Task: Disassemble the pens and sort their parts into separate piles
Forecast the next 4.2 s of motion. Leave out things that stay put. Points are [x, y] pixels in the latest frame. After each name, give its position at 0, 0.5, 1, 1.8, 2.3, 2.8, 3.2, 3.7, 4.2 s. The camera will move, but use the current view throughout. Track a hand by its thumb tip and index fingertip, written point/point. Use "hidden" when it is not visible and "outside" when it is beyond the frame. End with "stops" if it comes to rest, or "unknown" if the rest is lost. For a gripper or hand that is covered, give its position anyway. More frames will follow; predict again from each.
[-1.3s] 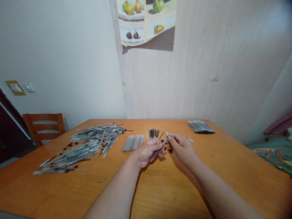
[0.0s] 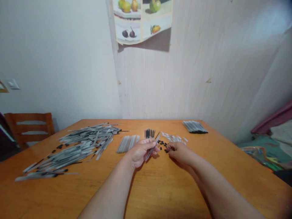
small black end plug: hidden [167, 151] [169, 143] [168, 141] stops
left hand: [157, 144]/[156, 145] [157, 144]/[156, 145] [159, 146]/[157, 147] [162, 149]/[159, 151] stops
right hand: [173, 155]/[169, 154] [172, 157]/[170, 158] [170, 144]/[170, 144] [169, 143]/[169, 140] [169, 143]/[169, 141] [169, 143]/[169, 141] [168, 143]/[168, 141] [167, 141]/[167, 143] [166, 141]/[169, 145]

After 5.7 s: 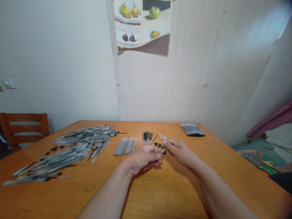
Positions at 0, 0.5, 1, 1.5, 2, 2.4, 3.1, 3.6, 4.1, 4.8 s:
right hand: [162, 142]/[169, 152] [166, 138]/[167, 147] [163, 142]/[169, 150] [167, 136]/[170, 150] [164, 142]/[169, 149] [163, 141]/[169, 153] [165, 143]/[168, 149] [166, 140]/[167, 147] [164, 143]/[169, 148] [163, 143]/[167, 147]

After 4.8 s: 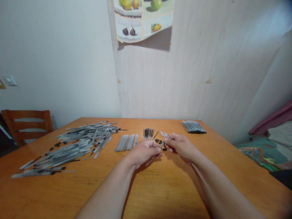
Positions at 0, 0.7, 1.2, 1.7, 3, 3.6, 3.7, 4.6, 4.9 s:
translucent pen barrel: [155, 153] [155, 152] [147, 144] [145, 142] [140, 135] [139, 134] [140, 134] [144, 136] [144, 135]
small black end plug: [164, 142] [164, 140] [147, 129] [144, 127] [133, 124] [131, 124] [132, 125] [136, 125] [136, 126]
clear pen cap: hidden hidden hidden [189, 140] [163, 135] [152, 146] [152, 147] [152, 145] [153, 143]
left hand: [162, 151]/[160, 152] [162, 149]/[160, 151] [149, 136]/[149, 138] [147, 135]/[147, 136] [140, 130]/[139, 131] [139, 130]/[138, 130] [139, 130]/[139, 131] [143, 131]/[142, 132] [144, 131]/[143, 133]
right hand: [164, 140]/[168, 144] [165, 137]/[168, 142] [183, 135]/[183, 138] [190, 141]/[187, 140] [165, 139]/[166, 138] [153, 150]/[155, 149] [153, 150]/[155, 149] [153, 149]/[155, 148] [154, 147]/[156, 148]

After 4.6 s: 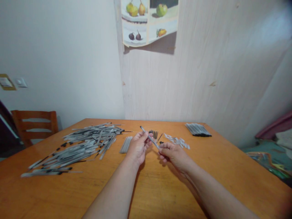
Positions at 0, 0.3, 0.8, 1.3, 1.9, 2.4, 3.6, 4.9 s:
translucent pen barrel: [149, 137] [150, 137] [150, 137] [150, 136] [151, 136] [159, 140] [160, 132] [196, 125]
clear pen cap: [158, 147] [158, 145] [159, 144] [159, 144] [159, 144] hidden [153, 126] [192, 120]
left hand: [148, 133]/[147, 134] [149, 133]/[148, 135] [150, 133]/[149, 135] [151, 133]/[150, 135] [152, 132]/[151, 133] [158, 141]/[159, 137] [155, 141]/[157, 134] [157, 139]/[157, 136]
right hand: [159, 151]/[160, 150] [159, 149]/[161, 150] [161, 149]/[162, 149] [161, 148]/[162, 149] [166, 142]/[167, 146] [167, 140]/[167, 144] [169, 141]/[172, 146] [201, 132]/[201, 137]

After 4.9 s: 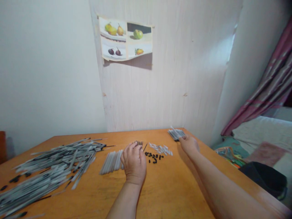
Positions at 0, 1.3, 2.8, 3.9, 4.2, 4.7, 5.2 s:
left hand: [141, 151]/[142, 148] [142, 152]/[144, 150] [143, 151]/[143, 150] [142, 152]/[143, 150] [142, 152]/[143, 150] [141, 150]/[141, 148] [122, 145]/[121, 143]
right hand: [181, 138]/[182, 142] [174, 139]/[174, 140] [178, 137]/[177, 137] [168, 139]/[171, 139] [168, 138]/[170, 138] [182, 133]/[180, 136] [168, 131]/[167, 132]

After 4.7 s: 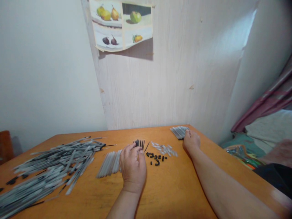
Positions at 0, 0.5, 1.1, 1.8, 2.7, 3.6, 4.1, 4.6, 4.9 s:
translucent pen barrel: [124, 162] [124, 162] [124, 162] [124, 162] [124, 161] [120, 150] [119, 148] [130, 147] [132, 147]
left hand: [141, 152]/[141, 150] [120, 146]/[119, 144] [104, 150]/[103, 150] [106, 151]/[105, 152] [109, 151]/[108, 153] [122, 146]/[124, 149] [125, 146]/[124, 150] [130, 147]/[126, 142] [136, 151]/[130, 151]
right hand: [188, 131]/[186, 134] [172, 129]/[170, 130] [139, 154]/[137, 156] [120, 168]/[128, 168] [127, 164]/[131, 169] [125, 157]/[129, 163] [133, 147]/[135, 152] [141, 143]/[142, 144] [138, 143]/[140, 144]

